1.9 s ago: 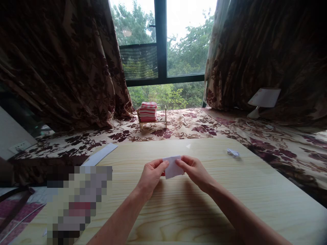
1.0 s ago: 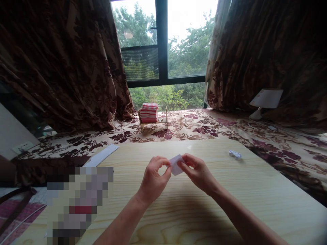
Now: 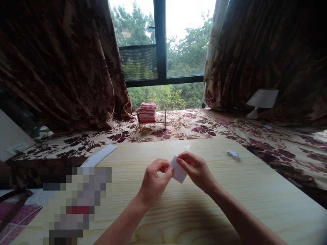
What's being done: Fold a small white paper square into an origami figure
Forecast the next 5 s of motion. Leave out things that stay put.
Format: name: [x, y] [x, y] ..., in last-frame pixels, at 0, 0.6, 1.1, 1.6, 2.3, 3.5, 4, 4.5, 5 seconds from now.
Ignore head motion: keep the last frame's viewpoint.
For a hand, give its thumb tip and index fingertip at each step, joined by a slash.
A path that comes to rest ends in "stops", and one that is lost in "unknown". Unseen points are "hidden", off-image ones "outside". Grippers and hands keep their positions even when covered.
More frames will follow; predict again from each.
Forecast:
small white folded paper: [178, 169] [178, 169] [178, 168] [177, 168] [181, 164] [170, 159] [170, 158] [164, 153] [165, 155]
left hand: [172, 168]/[174, 171] [171, 167]/[172, 170] [171, 167]/[173, 171] [171, 167]/[173, 171] [174, 168]/[177, 170] [166, 160]/[162, 173] [169, 165]/[168, 174] [165, 159]/[164, 169] [168, 160]/[163, 173]
right hand: [177, 160]/[177, 162] [176, 161]/[175, 161] [176, 160]/[177, 164] [177, 159]/[177, 163] [180, 155]/[180, 159] [181, 151]/[178, 154] [176, 159]/[176, 166] [178, 154]/[177, 155] [173, 158]/[171, 164]

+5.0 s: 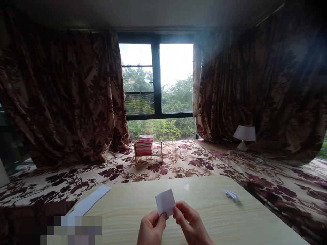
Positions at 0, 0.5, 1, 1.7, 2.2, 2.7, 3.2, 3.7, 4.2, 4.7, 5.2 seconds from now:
small white folded paper: [166, 203] [168, 203] [169, 204] [171, 207] [167, 204] [168, 204] [166, 203] [167, 205] [168, 205] [163, 214] [162, 213]
left hand: [169, 210]/[163, 227] [169, 213]/[166, 230] [171, 214]/[169, 231] [173, 216]/[175, 230] [170, 213]/[170, 229] [170, 213]/[172, 226] [167, 212]/[169, 222] [171, 217]/[173, 224] [160, 206]/[163, 210] [163, 208]/[164, 218] [161, 207]/[164, 214]
right hand: [174, 208]/[171, 215] [175, 208]/[175, 215] [178, 202]/[177, 203] [178, 205]/[175, 208] [178, 203]/[177, 206] [171, 216]/[170, 220] [183, 201]/[185, 208] [175, 209]/[177, 221] [174, 211]/[176, 220] [171, 216]/[174, 227] [170, 219]/[174, 231]

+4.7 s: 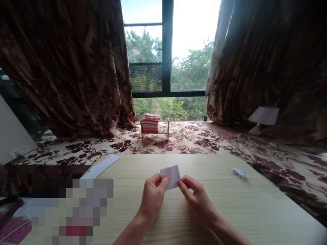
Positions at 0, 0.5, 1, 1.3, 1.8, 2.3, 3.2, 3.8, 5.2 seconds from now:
left hand: [170, 173]/[171, 181] [168, 171]/[171, 177] [163, 167]/[163, 168] [168, 172]/[167, 170] [168, 175]/[168, 171] [170, 176]/[169, 170] [169, 177]/[166, 168] [166, 174]/[161, 168] [166, 173]/[169, 174]

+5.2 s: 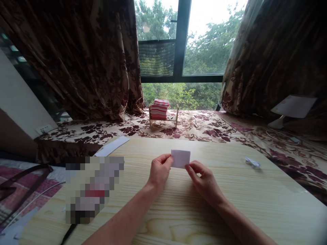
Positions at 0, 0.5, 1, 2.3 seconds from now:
left hand: [174, 156]/[178, 157] [178, 156]/[180, 161] [179, 154]/[185, 161] [182, 163]/[180, 152]
right hand: [186, 166]/[186, 173] [187, 166]/[186, 172] [191, 165]/[188, 167] [194, 161]/[192, 156]

